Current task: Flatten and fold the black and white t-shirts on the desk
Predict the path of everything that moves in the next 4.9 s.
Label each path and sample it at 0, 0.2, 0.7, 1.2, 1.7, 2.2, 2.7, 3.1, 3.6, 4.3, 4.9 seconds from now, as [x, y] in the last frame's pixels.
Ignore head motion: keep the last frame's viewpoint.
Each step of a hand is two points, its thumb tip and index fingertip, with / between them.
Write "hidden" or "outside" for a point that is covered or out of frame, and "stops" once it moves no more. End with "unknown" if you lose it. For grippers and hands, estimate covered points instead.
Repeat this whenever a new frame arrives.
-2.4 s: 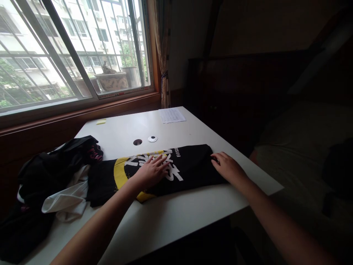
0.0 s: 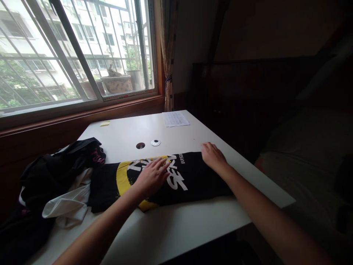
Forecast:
black t-shirt with yellow and white print: [163, 180] [162, 180] [160, 181] [162, 181] [163, 181] [175, 172] stops
left hand: [170, 175]/[171, 164] [141, 168]/[140, 158] [122, 170]/[118, 161] [117, 172]/[113, 164] [118, 172]/[112, 164] [119, 172]/[118, 162] [126, 174]/[131, 166] [124, 174]/[127, 166] [119, 182]/[120, 181] [113, 200]/[116, 200] [112, 204]/[117, 204]
right hand: [203, 150]/[200, 146] [176, 164]/[177, 154] [192, 159]/[195, 150] [203, 155]/[205, 148] [210, 154]/[210, 153] [216, 144]/[216, 144] [161, 168]/[155, 159] [145, 220]/[134, 198] [151, 214]/[141, 205] [159, 195]/[158, 197] [159, 205]/[157, 205]

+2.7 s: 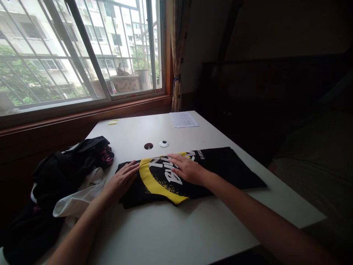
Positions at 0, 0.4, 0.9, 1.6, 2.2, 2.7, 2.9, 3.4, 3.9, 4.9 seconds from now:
black t-shirt with yellow and white print: [188, 177] [187, 176] [188, 175] [188, 176] [187, 176] [180, 181] [178, 182] stops
left hand: [136, 175]/[140, 168] [133, 176]/[135, 166] [129, 184]/[130, 183] [122, 203]/[126, 202] [121, 206]/[126, 207] [122, 200]/[127, 196] [132, 201]/[138, 184] [132, 201]/[136, 184] [137, 192]/[138, 177] [133, 174]/[128, 163]
right hand: [173, 171]/[166, 161] [157, 228]/[144, 203] [163, 221]/[152, 211] [171, 201]/[170, 203] [171, 212]/[169, 212] [173, 182]/[169, 175] [170, 187]/[168, 172] [170, 185]/[169, 170] unknown

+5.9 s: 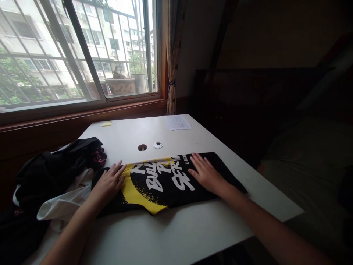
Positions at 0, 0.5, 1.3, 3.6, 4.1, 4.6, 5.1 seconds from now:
black t-shirt with yellow and white print: [167, 182] [165, 181] [165, 182] [174, 180] [156, 187] [160, 185] [159, 185]
left hand: [125, 177]/[127, 166] [139, 187]/[141, 173] [166, 227]/[177, 205] [109, 178]/[111, 174] [104, 177]/[107, 175] [134, 185]/[138, 181] [147, 187]/[149, 171]
right hand: [191, 170]/[191, 157] [200, 179]/[199, 165] [219, 171]/[219, 162] [229, 153]/[229, 149] [139, 223]/[129, 206] [181, 177]/[177, 173] [157, 164]/[157, 158]

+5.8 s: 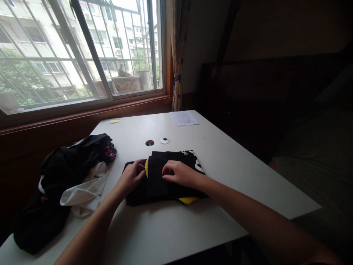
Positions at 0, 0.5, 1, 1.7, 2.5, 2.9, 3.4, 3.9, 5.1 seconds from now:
left hand: [146, 171]/[146, 162] [154, 158]/[151, 152] [158, 157]/[156, 155] [154, 148]/[148, 147] [136, 158]/[134, 154] [130, 158]/[134, 155] [137, 159]/[136, 152] [136, 155]/[133, 152] [134, 162]/[129, 156]
right hand: [164, 178]/[163, 176] [162, 205]/[160, 195] [154, 199]/[157, 198] [155, 184]/[152, 183] [131, 208]/[133, 210] [135, 212]/[136, 211] [167, 172]/[164, 162] [167, 173]/[163, 164] [153, 214]/[153, 201]

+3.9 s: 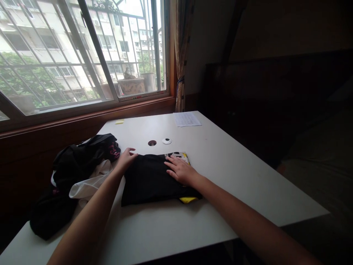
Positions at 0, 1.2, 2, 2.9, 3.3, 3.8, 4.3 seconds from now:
left hand: [139, 154]/[136, 151] [136, 161]/[132, 155] [131, 172]/[129, 161] [133, 163]/[129, 155] [136, 157]/[132, 146] [145, 160]/[149, 154] [149, 174]/[149, 162]
right hand: [167, 172]/[164, 163] [153, 209]/[153, 198] [150, 198]/[153, 197] [138, 205]/[139, 199] [138, 208]/[138, 204] [137, 223]/[141, 223] [164, 187]/[159, 173]

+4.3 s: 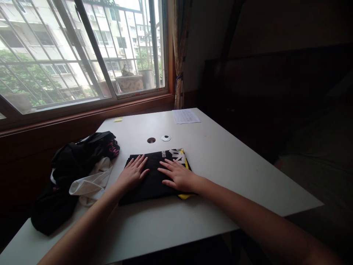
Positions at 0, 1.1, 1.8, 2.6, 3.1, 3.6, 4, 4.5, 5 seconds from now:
left hand: [148, 171]/[148, 159] [151, 164]/[149, 155] [132, 162]/[130, 153] [141, 169]/[141, 160] [127, 164]/[126, 158] [121, 161]/[122, 156] [126, 162]/[126, 160] [144, 168]/[148, 163] [168, 201]/[177, 184]
right hand: [163, 182]/[158, 169] [169, 161]/[170, 150] [180, 153]/[182, 145] [178, 187]/[175, 168] [194, 171]/[189, 163] [198, 168]/[192, 165] [195, 169]/[191, 167] [197, 170]/[190, 169] [195, 171]/[191, 167]

